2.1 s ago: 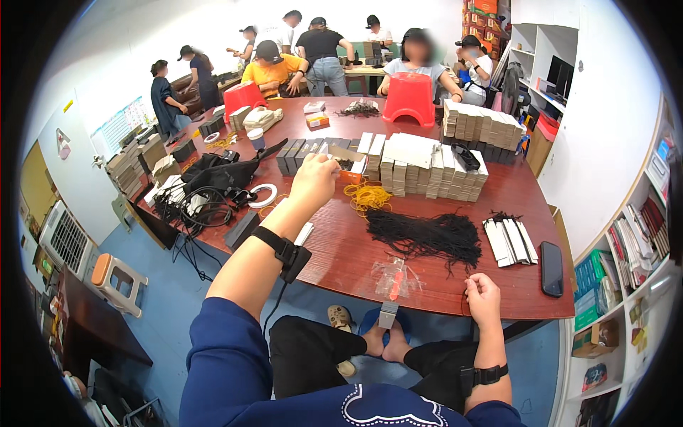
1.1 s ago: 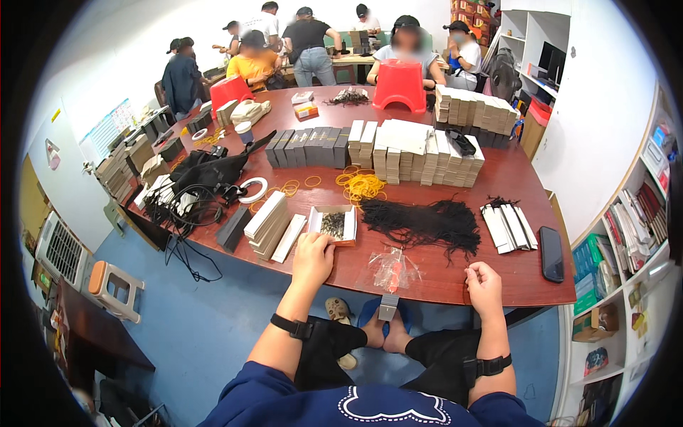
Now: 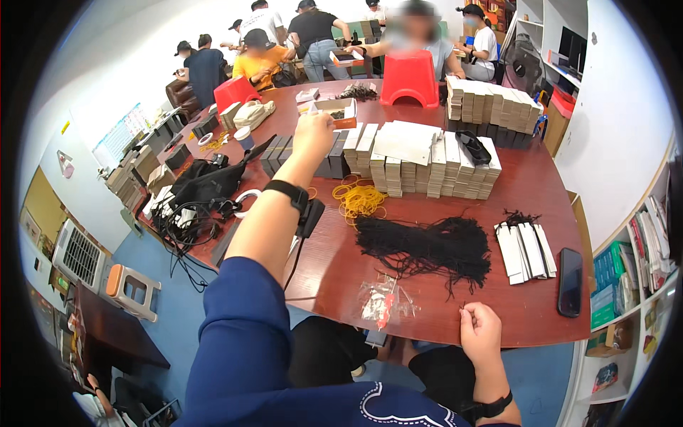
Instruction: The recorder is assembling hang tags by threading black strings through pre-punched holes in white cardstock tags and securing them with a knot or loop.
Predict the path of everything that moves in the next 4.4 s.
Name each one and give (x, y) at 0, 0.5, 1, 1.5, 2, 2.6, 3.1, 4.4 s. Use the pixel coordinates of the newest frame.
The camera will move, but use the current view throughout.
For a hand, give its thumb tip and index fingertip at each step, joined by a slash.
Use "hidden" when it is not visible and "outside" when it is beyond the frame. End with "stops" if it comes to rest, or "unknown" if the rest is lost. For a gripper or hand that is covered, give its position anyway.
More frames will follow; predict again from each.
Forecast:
orange and white pin box: (334, 113) (352, 114) (349, 109) (322, 192) (316, 244) (303, 204) (355, 112) (360, 97)
black string: (462, 315) (463, 323) (468, 325) (469, 324) (469, 318) (469, 315) (463, 322) (462, 330)
pile of small black safety pins: (336, 114) (354, 115) (341, 142) (320, 188) (323, 219) (325, 248) stops
left hand: (330, 128)/(328, 125) (346, 123)/(346, 121) (339, 116)/(341, 113) (299, 213)/(300, 203) (303, 258)/(309, 253) (286, 211)/(292, 205) (337, 134)/(342, 127) (351, 106)/(353, 105)
right hand: (464, 313)/(466, 314) (469, 318)/(469, 318) (476, 319)/(475, 322) (479, 310)/(476, 313) (476, 301)/(474, 304) (473, 300)/(472, 305) (469, 312)/(470, 313) (467, 326)/(468, 326)

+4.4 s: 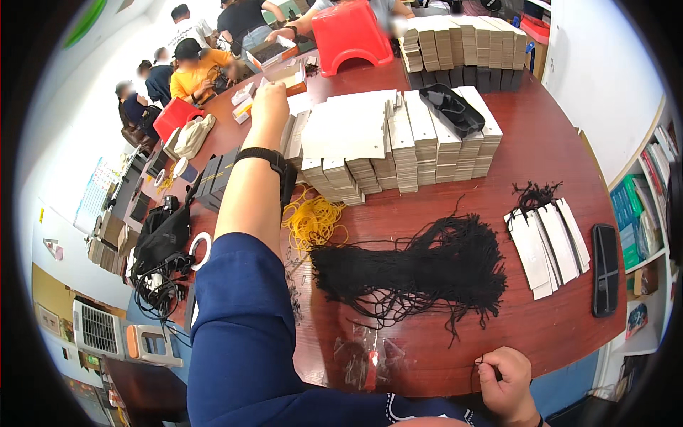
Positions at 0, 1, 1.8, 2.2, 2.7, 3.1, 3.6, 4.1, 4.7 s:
orange and white pin box: (285, 80) (282, 94) (272, 98) (273, 97) (270, 98) (270, 97) (270, 96) (272, 97) (270, 89)
left hand: (277, 95)/(280, 92) (271, 100)/(270, 97) (264, 111)/(265, 111) (263, 109)/(264, 108) (262, 111)/(264, 109) (262, 112)/(264, 112) (262, 112)/(263, 112) (263, 113)/(264, 111) (261, 107)/(261, 107)

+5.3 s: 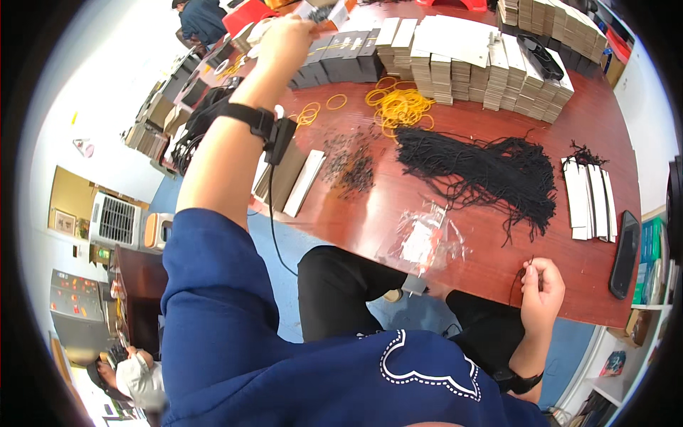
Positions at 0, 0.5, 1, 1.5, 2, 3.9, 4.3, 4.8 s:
orange and white pin box: (324, 14) (332, 92) (322, 59) (334, 45) stops
left hand: (313, 35)/(312, 32) (319, 107)/(319, 104) (308, 76)/(311, 76) (327, 56)/(330, 56) (324, 85)/(319, 76) (322, 185)/(309, 158) (311, 181)/(302, 168) (358, 174)/(330, 146)
right hand: (530, 268)/(527, 270) (529, 257)/(526, 261) (527, 261)/(526, 265) (524, 269)/(524, 270) (528, 263)/(525, 265) (528, 253)/(528, 257) stops

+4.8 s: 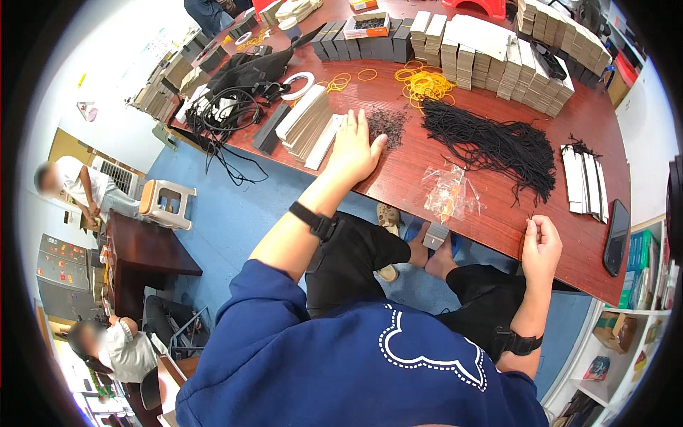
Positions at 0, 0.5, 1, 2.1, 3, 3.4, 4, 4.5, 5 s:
black string: (524, 234) (524, 233) (525, 231) (524, 229) (539, 238) (541, 237) (534, 232) (542, 240) (560, 256)
pile of small black safety pins: (385, 128) (390, 135) (382, 141) (387, 154) (394, 148) stops
left hand: (383, 138)/(359, 111) (404, 119)/(402, 100) (408, 128)/(413, 108) (401, 158)/(409, 138) (204, 401)/(221, 417) (184, 374)/(204, 401) outside (402, 178)/(391, 127) (407, 134)/(408, 106)

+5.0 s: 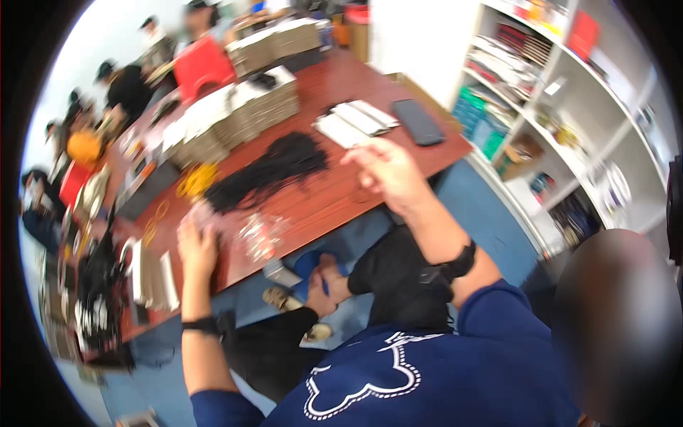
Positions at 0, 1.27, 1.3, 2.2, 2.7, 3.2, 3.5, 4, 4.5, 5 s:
black string: (360, 184) (286, 300) (288, 300) (280, 295) (281, 293) (274, 283) (275, 287) (278, 283) (278, 285) (275, 288)
left hand: (211, 228)/(197, 208) (274, 291)/(276, 290) (274, 291)/(275, 288) (271, 288)/(266, 283) (214, 260)/(211, 257) (260, 276)/(253, 273) (258, 280)/(247, 284) (262, 280)/(252, 285) stops
right hand: (358, 152)/(351, 154) (284, 296)/(287, 301) (284, 296)/(288, 301) (276, 280)/(277, 283) (277, 281)/(276, 282) (273, 276)/(273, 274) (273, 277)/(274, 277) (276, 274)/(281, 275) (274, 273)/(280, 276) (271, 275)/(274, 275)

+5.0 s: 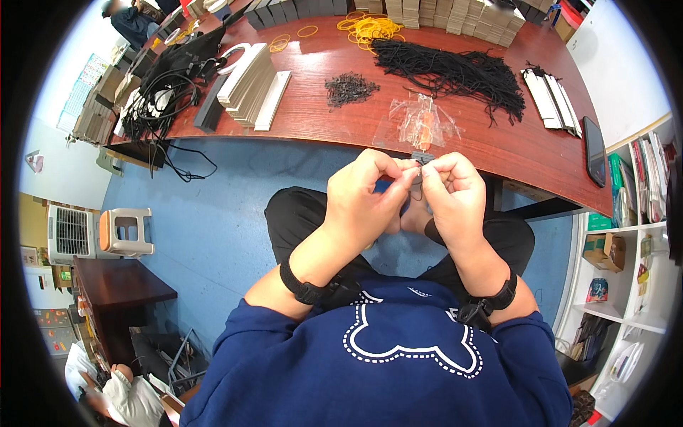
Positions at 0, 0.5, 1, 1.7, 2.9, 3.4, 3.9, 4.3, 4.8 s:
black string: (417, 186) (412, 185) (416, 168) (402, 173) (394, 209) (400, 195) (399, 190) (397, 191) (396, 179)
single black safety pin: (422, 167) (415, 168) (415, 154) (402, 164) hidden hidden (396, 190) (395, 189) (395, 181)
left hand: (411, 171)/(394, 171) (408, 173)/(411, 159) (409, 158)/(413, 151) (393, 161)/(389, 160) (400, 212)/(395, 216) (396, 198)/(392, 200) (398, 200)/(396, 199) (395, 197)/(395, 194) (394, 187)/(397, 181)
right hand: (421, 170)/(425, 172) (414, 171)/(415, 169) (415, 166)/(417, 162) (403, 184)/(404, 182) (408, 214)/(399, 207) (403, 196)/(403, 193) (408, 197)/(411, 192) (406, 199)/(407, 194) (419, 194)/(404, 181)

